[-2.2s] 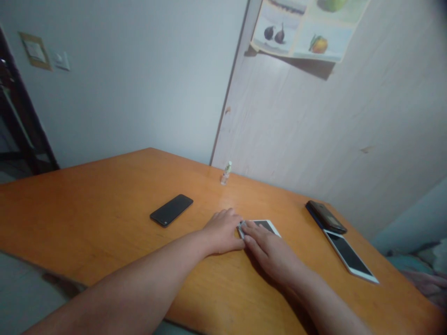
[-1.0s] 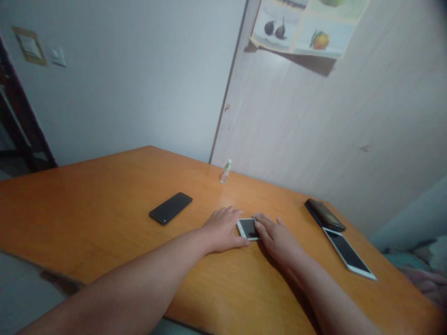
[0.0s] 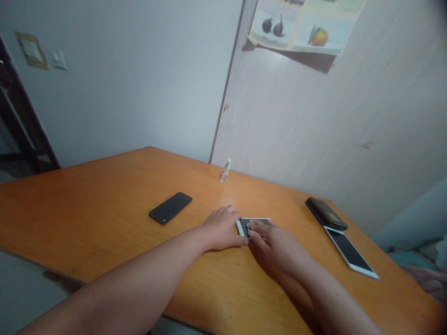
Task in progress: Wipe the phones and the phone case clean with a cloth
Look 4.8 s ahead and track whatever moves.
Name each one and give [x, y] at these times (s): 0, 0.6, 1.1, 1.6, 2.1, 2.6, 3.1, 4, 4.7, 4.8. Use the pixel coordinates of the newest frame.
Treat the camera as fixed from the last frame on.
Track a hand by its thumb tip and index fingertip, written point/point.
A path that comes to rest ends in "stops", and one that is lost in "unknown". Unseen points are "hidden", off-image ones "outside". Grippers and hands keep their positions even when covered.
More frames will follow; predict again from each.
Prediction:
small grey cleaning cloth: [250, 227] [250, 233] [248, 233] [252, 231] [267, 229] [259, 230] [262, 224] [260, 223] [260, 230] [260, 229]
left hand: [249, 243]/[242, 226] [250, 243]/[243, 224] [247, 241]/[242, 225] [242, 240]/[242, 224] [239, 237]/[241, 222] [256, 238]/[244, 220] stops
right hand: [251, 234]/[248, 239] [250, 239]/[250, 251] [248, 240]/[249, 249] [257, 236]/[256, 243] [269, 234]/[271, 243] [263, 235]/[258, 237] [267, 231]/[262, 233] [262, 231]/[258, 231] [261, 233]/[260, 240] [261, 232]/[261, 240]

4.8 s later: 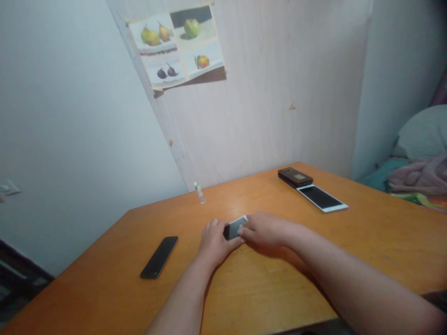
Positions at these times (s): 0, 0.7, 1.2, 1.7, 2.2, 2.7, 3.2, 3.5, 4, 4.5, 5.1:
small grey cleaning cloth: [241, 229] [231, 224] [233, 223] [240, 231] [238, 230] [235, 229] [234, 228] [234, 227] [232, 224] [238, 229] [233, 230]
left hand: [243, 240]/[231, 228] [242, 240]/[231, 227] [243, 239]/[232, 227] [236, 242]/[232, 225] [238, 241]/[231, 222] [239, 240]/[232, 221] [238, 239]/[232, 220] [239, 239]/[232, 221] [240, 241]/[231, 220] [229, 247]/[229, 234] [230, 245]/[229, 234]
right hand: [239, 232]/[248, 237] [232, 229]/[234, 231] [233, 229]/[234, 231] [238, 231]/[246, 238] [236, 231]/[242, 239] [234, 232]/[241, 239] [233, 232]/[239, 237] [234, 233]/[238, 237] [233, 231]/[229, 228] [240, 238]/[244, 242] [234, 238]/[238, 242]

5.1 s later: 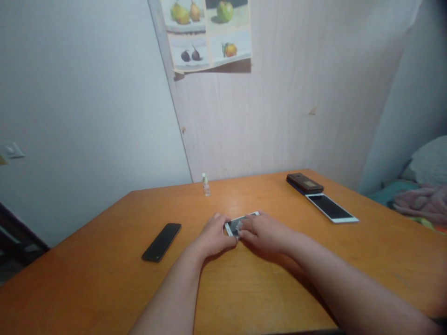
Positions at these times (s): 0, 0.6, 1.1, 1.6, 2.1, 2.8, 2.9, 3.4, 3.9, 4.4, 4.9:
white smartphone: [242, 224] [231, 227] [232, 228] [244, 225] [245, 224] [250, 218] [250, 218] [247, 216] [244, 218] [244, 214] [249, 215]
small grey cleaning cloth: [240, 226] [232, 222] [229, 225] [254, 223] [255, 219] [264, 201] [265, 200] [262, 202] [245, 212] [237, 217] [261, 205]
left hand: [234, 240]/[233, 229] [235, 240]/[233, 224] [236, 240]/[234, 220] [237, 241]/[234, 223] [242, 237]/[233, 224] [234, 228]/[236, 216] [234, 226]/[237, 214] [235, 220]/[236, 223] [237, 220]/[237, 227] [239, 221]/[242, 225] [241, 222]/[242, 228]
right hand: [240, 234]/[243, 238] [236, 232]/[233, 232] [235, 232]/[230, 230] [257, 226]/[256, 229] [257, 220]/[255, 219] [264, 196]/[265, 200] [265, 195]/[266, 198] [263, 197]/[264, 202] [248, 208]/[248, 212] [242, 215]/[241, 218] [260, 201]/[262, 207]

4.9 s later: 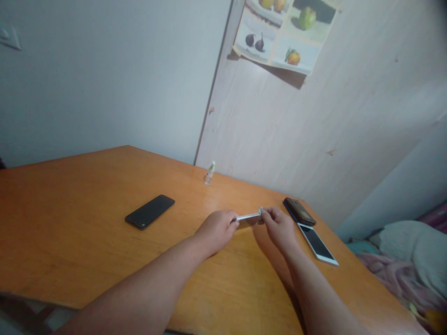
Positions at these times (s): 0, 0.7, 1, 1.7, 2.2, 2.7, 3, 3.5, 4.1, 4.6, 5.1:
small grey cleaning cloth: [261, 215] [261, 214] [239, 218] [257, 227] [257, 224] [256, 225] [255, 223] [264, 214] [256, 211] [259, 213] [258, 216]
left hand: [238, 223]/[236, 229] [238, 224]/[236, 230] [239, 222]/[239, 229] [234, 219]/[233, 225] [233, 219]/[232, 224] [228, 217]/[232, 214] [229, 222]/[238, 211] [237, 221]/[240, 218] [239, 223]/[236, 229] [239, 224]/[235, 231] [238, 226]/[235, 232]
right hand: [262, 210]/[260, 217] [261, 209]/[259, 216] [244, 216]/[240, 221] [259, 220]/[260, 225] [261, 218]/[258, 223] [257, 221]/[257, 227] [257, 221]/[257, 227] [267, 211]/[266, 218] [258, 210]/[252, 209] [261, 210]/[255, 210] [261, 211]/[254, 212]

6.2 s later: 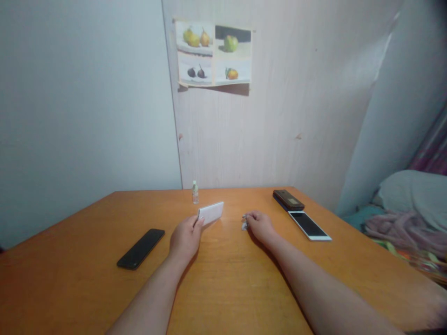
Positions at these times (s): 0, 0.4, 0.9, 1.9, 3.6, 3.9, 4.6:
white smartphone: [210, 214] [209, 216] [193, 249] [199, 251] [189, 258] [184, 275] [182, 279]
small grey cleaning cloth: [244, 223] [242, 222] [242, 222] [245, 224] hidden [246, 225] [206, 253]
left hand: [203, 220]/[204, 222] [202, 219]/[200, 229] [178, 230]/[176, 245] [188, 240]/[185, 242] [205, 285]/[212, 283] [182, 305]/[171, 268] [179, 306]/[169, 274]

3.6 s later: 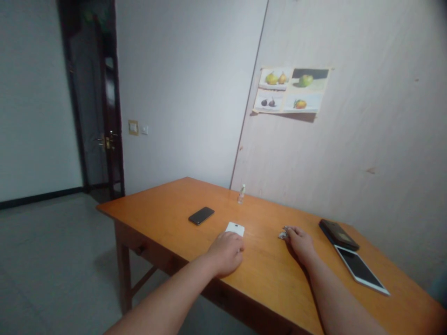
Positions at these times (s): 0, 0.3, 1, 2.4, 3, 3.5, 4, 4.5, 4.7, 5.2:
white smartphone: [234, 233] [229, 240] [228, 242] stops
small grey cleaning cloth: hidden [282, 234] [244, 238] hidden [220, 244] [226, 244] [236, 241] [229, 244] [241, 241] [230, 251]
left hand: [241, 255]/[246, 258] [226, 257]/[222, 233] [223, 258]/[220, 236] [220, 256]/[216, 237] [219, 254]/[216, 238] [221, 256]/[216, 242] stops

